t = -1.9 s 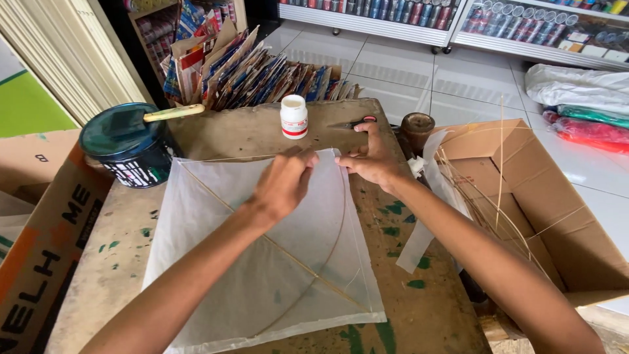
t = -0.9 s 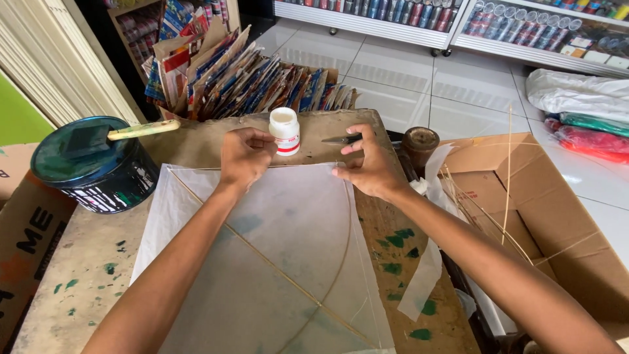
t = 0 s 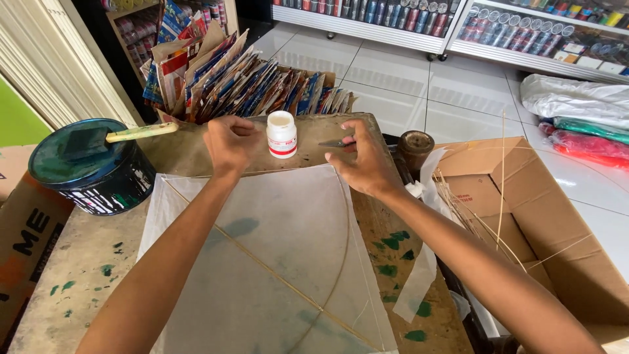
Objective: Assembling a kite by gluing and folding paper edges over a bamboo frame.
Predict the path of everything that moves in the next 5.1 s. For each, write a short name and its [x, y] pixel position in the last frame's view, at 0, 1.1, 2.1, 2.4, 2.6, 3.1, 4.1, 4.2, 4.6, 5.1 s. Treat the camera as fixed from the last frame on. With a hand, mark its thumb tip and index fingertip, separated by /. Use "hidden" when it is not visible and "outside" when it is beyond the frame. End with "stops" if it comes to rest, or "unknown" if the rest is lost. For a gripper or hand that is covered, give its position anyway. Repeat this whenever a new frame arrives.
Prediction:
white glue bottle with red label: [281, 135] [294, 140] [330, 190] [333, 190] [333, 190] [332, 191] [323, 189] [324, 192] [328, 196] [321, 189]
left hand: [251, 137]/[253, 127] [299, 158]/[290, 127] [327, 206]/[336, 171] [328, 203]/[338, 171] [327, 204]/[337, 173] [328, 201]/[335, 174] [318, 205]/[331, 164] [318, 206]/[333, 166] [322, 208]/[336, 173] [313, 203]/[329, 166]
right hand: [329, 156]/[343, 126] [344, 201]/[356, 161] [330, 224]/[344, 195] [332, 226]/[344, 197] [332, 225]/[344, 201] [329, 229]/[337, 203] [330, 229]/[329, 198] [327, 231]/[331, 199] [326, 235]/[345, 210] [330, 238]/[331, 204]

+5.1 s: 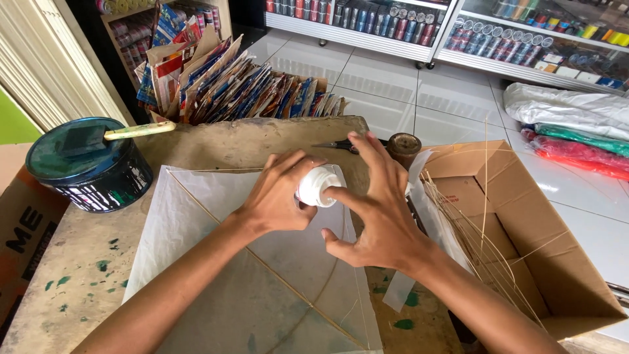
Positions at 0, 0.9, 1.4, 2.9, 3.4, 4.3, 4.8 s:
white glue bottle with red label: [316, 187] [310, 171] [291, 134] stops
left hand: [309, 200]/[324, 165] [303, 186]/[316, 152] [305, 151]/[285, 129] [329, 200]/[327, 186] stops
right hand: [326, 233]/[327, 200] [343, 215]/[342, 178] [342, 201]/[349, 167] [356, 192]/[337, 170] [352, 186]/[337, 174] [353, 188]/[337, 179] [358, 192]/[340, 173]

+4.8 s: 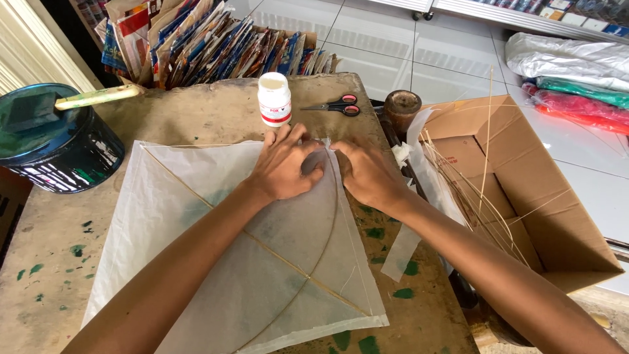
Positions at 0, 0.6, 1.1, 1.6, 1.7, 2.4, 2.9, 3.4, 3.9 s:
white glue bottle with red label: [274, 99] [274, 99] [274, 99] [274, 99] [274, 99] [274, 99] [274, 99] [274, 99] [292, 99]
left hand: [320, 167]/[318, 151] [317, 168]/[318, 152] [318, 168]/[316, 152] [317, 168]/[316, 152] [317, 168]/[316, 152] [318, 165]/[317, 149] [323, 170]/[321, 150] [296, 127]/[274, 104] [291, 122]/[283, 83]
right hand: [351, 160]/[331, 140] [344, 164]/[328, 152] [347, 166]/[329, 155] [352, 181]/[330, 164] [354, 185]/[331, 167] [372, 204]/[346, 192] [353, 168]/[330, 150] [347, 142]/[341, 118] [333, 154]/[336, 118]

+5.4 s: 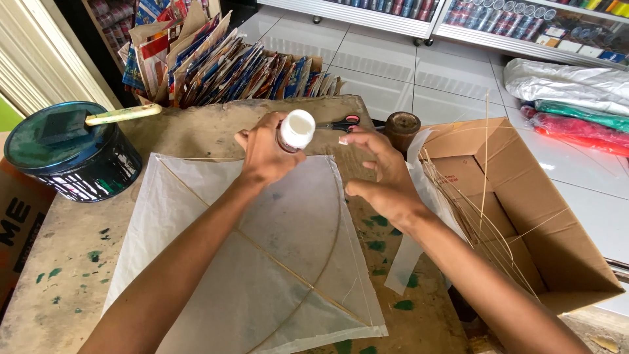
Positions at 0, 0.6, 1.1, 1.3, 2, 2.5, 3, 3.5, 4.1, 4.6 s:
white paper kite with bamboo frame: [247, 246] [247, 246] [243, 249] [245, 248] [239, 245] [237, 246] [237, 243] stops
left hand: [300, 150]/[288, 118] [301, 164]/[304, 146] [322, 205]/[334, 199] [322, 205]/[334, 199] [324, 208]/[335, 198] [338, 224]/[334, 198] [334, 225]/[334, 196] [332, 223]/[334, 195] stops
right hand: [349, 192]/[340, 136] [369, 215]/[347, 194] [361, 216]/[343, 205] [360, 217]/[342, 206] [366, 231]/[343, 214] [371, 245]/[347, 230] [372, 254]/[349, 235] [379, 281]/[352, 258] [388, 326]/[366, 303] [399, 347]/[370, 316]

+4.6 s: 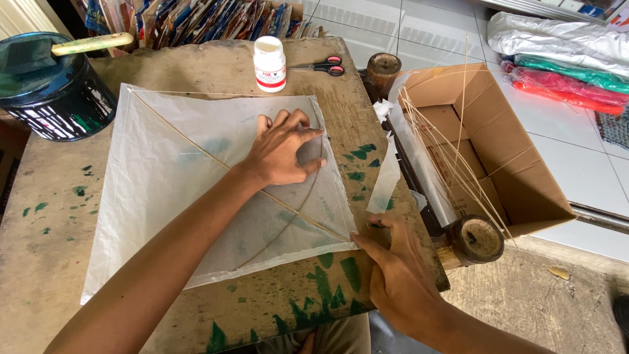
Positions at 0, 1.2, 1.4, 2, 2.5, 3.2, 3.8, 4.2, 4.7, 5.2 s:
white paper kite with bamboo frame: [222, 176] [226, 181] [226, 181] [238, 180] [241, 179] [243, 181] stops
left hand: [319, 163]/[318, 133] [316, 164]/[319, 134] [316, 140]/[318, 122] [308, 94]/[312, 90] [306, 98]/[309, 94] [283, 105]/[289, 102] [190, 106]/[191, 108] [202, 114]/[201, 104] [256, 107]/[248, 98] [259, 101]/[255, 102]
right hand: [378, 263]/[354, 239] [395, 241]/[377, 206] [364, 191]/[359, 148] [346, 138]/[349, 106] [343, 137]/[347, 107] [344, 142]/[349, 110] [332, 116]/[325, 81] [333, 105]/[307, 69] stops

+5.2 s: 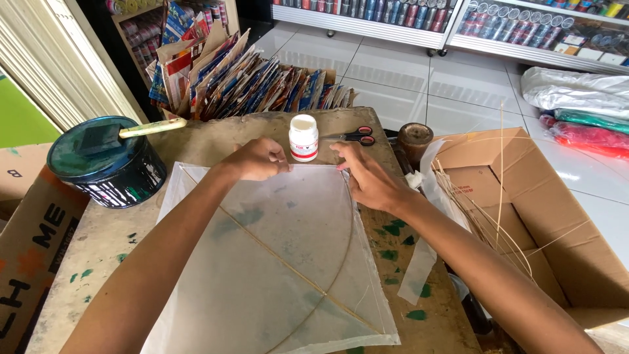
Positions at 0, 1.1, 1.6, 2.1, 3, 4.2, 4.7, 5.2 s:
white paper kite with bamboo frame: [267, 256] [266, 255] [268, 258] [267, 264] [270, 309] stops
left hand: [287, 168]/[283, 168] [288, 164]/[283, 165] [283, 166]/[283, 168] [266, 162]/[264, 163] [187, 252]/[195, 247] [165, 245]/[171, 227] [161, 246]/[171, 230] [164, 242]/[169, 236]
right hand: [357, 175]/[333, 144] [355, 175]/[330, 142] [348, 168]/[337, 134] [327, 184]/[342, 141] [254, 210]/[226, 160] [213, 230]/[186, 191] [204, 230]/[182, 199] [204, 229]/[182, 202]

